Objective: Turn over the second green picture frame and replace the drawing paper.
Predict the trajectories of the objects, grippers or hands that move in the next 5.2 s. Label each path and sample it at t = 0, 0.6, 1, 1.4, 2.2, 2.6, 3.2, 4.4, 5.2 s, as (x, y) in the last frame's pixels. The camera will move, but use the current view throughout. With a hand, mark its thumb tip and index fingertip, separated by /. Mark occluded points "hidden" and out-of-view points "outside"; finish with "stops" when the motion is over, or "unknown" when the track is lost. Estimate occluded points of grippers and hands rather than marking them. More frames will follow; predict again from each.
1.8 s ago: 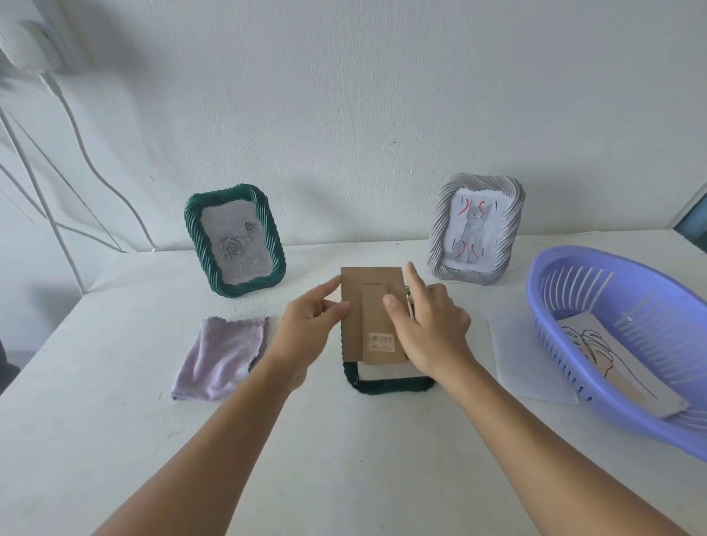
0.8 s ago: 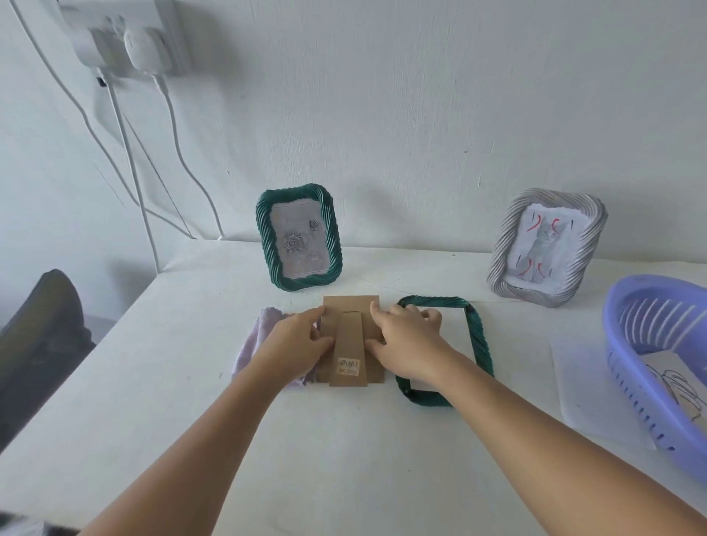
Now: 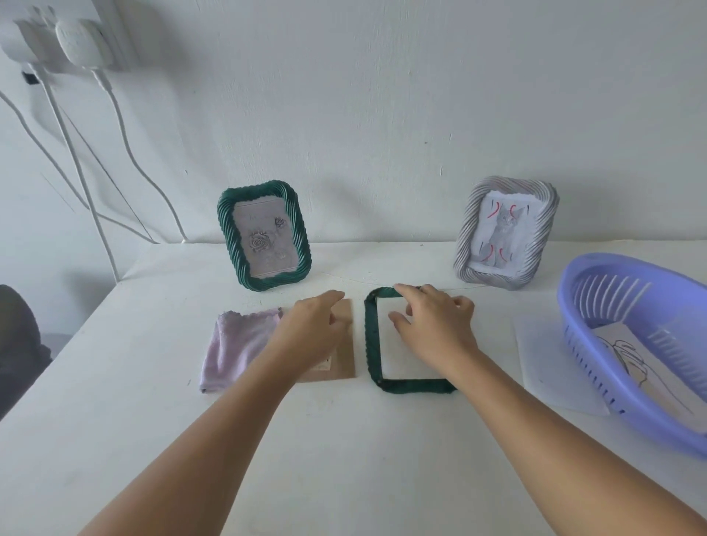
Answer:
white paper sheet: (400, 343) (422, 339) (430, 325) (440, 305) (537, 343) (559, 362) (535, 376) stops
leaf drawing paper: (646, 374) (646, 374) (646, 374) (646, 374) (646, 374) (646, 374) (646, 374) (650, 342) (513, 273)
left hand: (343, 311)/(345, 286) (374, 331)/(367, 299) (376, 329)/(368, 295) (418, 294)/(389, 253) (522, 330)/(501, 282) (549, 342)/(528, 294) (566, 289)/(541, 263) (610, 336)/(560, 280) (458, 247)/(442, 220)
right hand: (393, 307)/(395, 284) (418, 330)/(436, 296) (433, 314)/(431, 278) (442, 296)/(452, 255) (591, 320)/(623, 269) (589, 313)/(633, 259) (621, 312)/(633, 283) (669, 327)/(688, 276) (507, 264)/(535, 215)

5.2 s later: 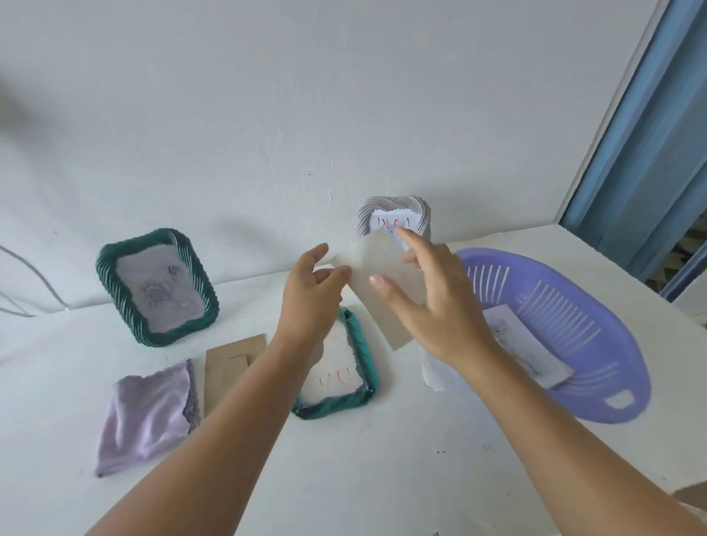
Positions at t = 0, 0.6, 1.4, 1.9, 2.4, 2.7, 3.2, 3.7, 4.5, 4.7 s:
brown cardboard frame backing: (230, 370) (230, 370) (230, 370) (230, 370) (230, 370) (230, 370) (230, 370) (242, 382) (278, 330) (299, 322)
leaf drawing paper: (384, 285) (299, 342) (323, 353) (325, 357) (325, 360) (325, 361) (326, 360) (324, 360) (328, 379) (328, 379)
left hand: (344, 268)/(329, 245) (285, 311)/(289, 292) (302, 345)/(300, 323) (307, 351)/(304, 328) (310, 358)/(304, 331) (309, 360)/(303, 332) (309, 361)/(302, 333) (256, 364)/(230, 350) (291, 316)/(270, 285) (296, 306)/(283, 279)
right hand: (380, 278)/(396, 231) (321, 334)/(313, 298) (338, 341)/(325, 320) (336, 342)/(326, 321) (338, 356)/(329, 327) (337, 359)/(330, 331) (338, 360)/(331, 333) (339, 359)/(330, 334) (306, 323)/(309, 276) (322, 321)/(326, 269)

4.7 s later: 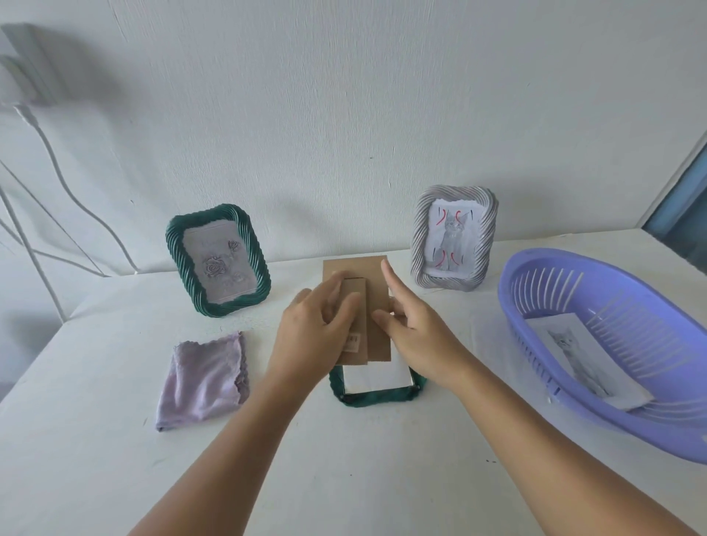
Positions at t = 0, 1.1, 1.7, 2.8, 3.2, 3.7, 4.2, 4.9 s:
brown cardboard frame backing: (358, 309) (372, 343) (373, 349) stops
green woven picture frame: (377, 362) (377, 362) (377, 362) (374, 348) stops
left hand: (350, 292)/(339, 263) (356, 342)/(336, 299) (354, 350)/(349, 322) (343, 329)/(335, 305) (341, 333)/(335, 307) (341, 335)/(334, 308) (342, 332)/(339, 308) (343, 333)/(337, 316)
right hand: (375, 310)/(383, 257) (383, 346)/(394, 290) (387, 352)/(391, 304) (389, 324)/(394, 298) stops

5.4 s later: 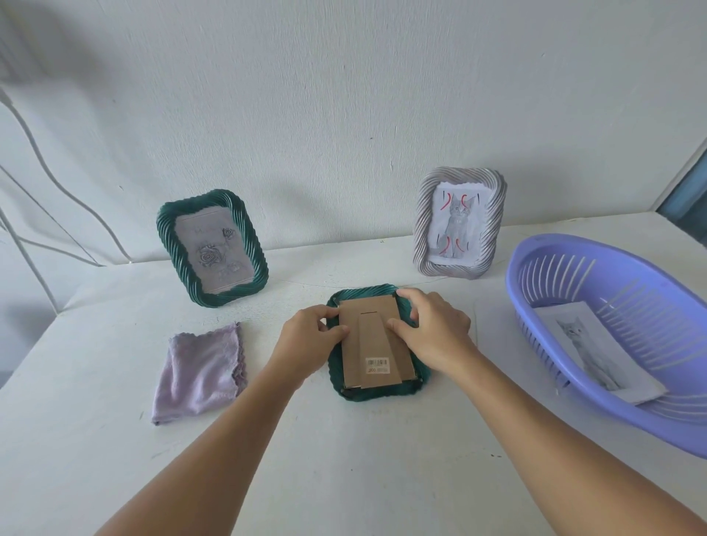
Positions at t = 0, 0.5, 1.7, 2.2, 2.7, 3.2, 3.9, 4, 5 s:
brown cardboard frame backing: (373, 340) (370, 344) (370, 345) (372, 344) (374, 345) (374, 345) (374, 343) (375, 343) (354, 289)
green woven picture frame: (377, 343) (374, 344) (373, 343) (375, 343) (375, 344) (376, 344) (377, 343) (376, 343) (355, 284)
left hand: (345, 322)/(339, 306) (351, 386)/(355, 360) (342, 375)/(351, 374) (369, 350)/(365, 316) (368, 351)/(362, 316) (366, 351)/(361, 318) (367, 349)/(348, 307) (361, 344)/(328, 301) (342, 303)/(292, 250)
right hand: (390, 313)/(398, 288) (361, 357)/(367, 318) (359, 358)/(366, 323) (378, 361)/(377, 323) (402, 384)/(385, 345) (403, 377)/(388, 348) (404, 343)/(393, 312) (413, 327)/(414, 290) (397, 301)/(409, 243)

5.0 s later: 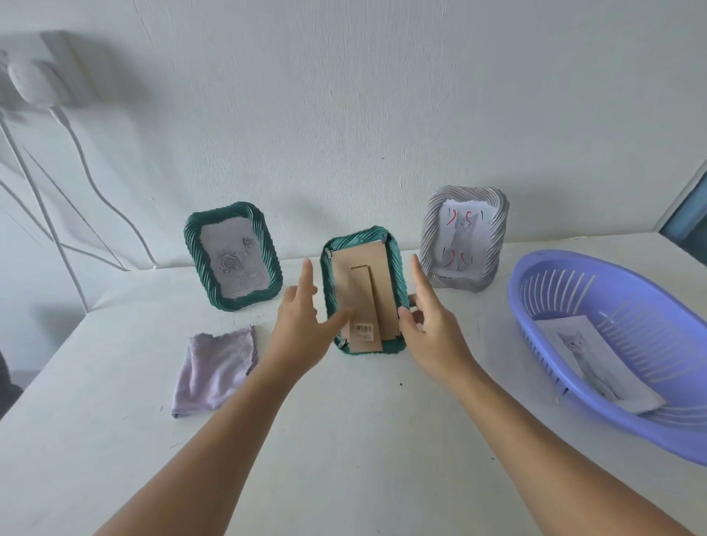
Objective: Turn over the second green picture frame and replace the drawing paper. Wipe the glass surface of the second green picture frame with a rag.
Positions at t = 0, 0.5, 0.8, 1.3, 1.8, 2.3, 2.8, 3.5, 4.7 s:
brown cardboard frame backing: (363, 295) (331, 296) hidden hidden hidden hidden hidden hidden hidden
green woven picture frame: (365, 291) (334, 289) (347, 315) (351, 330) (349, 352) stops
leaf drawing paper: hidden (331, 281) (342, 310) (343, 325) (342, 348) (341, 351) (333, 361) stops
lilac rag: (215, 370) (215, 370) (215, 370) (215, 370) (215, 370) (215, 370) (224, 369) (280, 357) (359, 348)
left hand: (352, 308)/(307, 258) (319, 266)/(322, 268) (311, 287)/(290, 255) (319, 325)/(300, 283) (325, 341)/(307, 307) (310, 339)/(296, 309) (201, 359)/(171, 341) (279, 335)/(285, 272) (336, 356)/(314, 300)
right hand: (403, 308)/(416, 254) (342, 316)/(363, 247) (369, 290)/(388, 249) (370, 316)/(383, 271) (362, 339)/(379, 295) (365, 344)/(377, 304) (365, 345)/(376, 305) (299, 344)/(307, 260) (356, 319)/(358, 284)

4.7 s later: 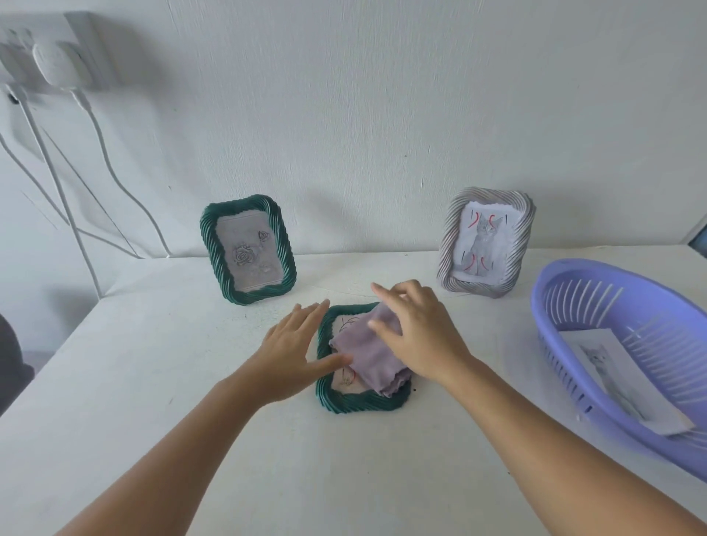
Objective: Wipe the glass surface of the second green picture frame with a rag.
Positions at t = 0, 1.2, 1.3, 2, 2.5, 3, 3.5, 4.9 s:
lilac rag: (372, 349) (349, 338) (354, 340) (346, 325) (345, 325) (344, 326) (348, 328) (359, 327)
left hand: (351, 357)/(329, 298) (336, 398)/(320, 314) stops
right hand: (372, 320)/(375, 284) (355, 345)/(344, 329) (364, 347)/(352, 332) (354, 332)/(345, 318) (353, 336)/(339, 327) (354, 341)/(341, 330) (361, 338)/(345, 330) (364, 337)/(353, 322)

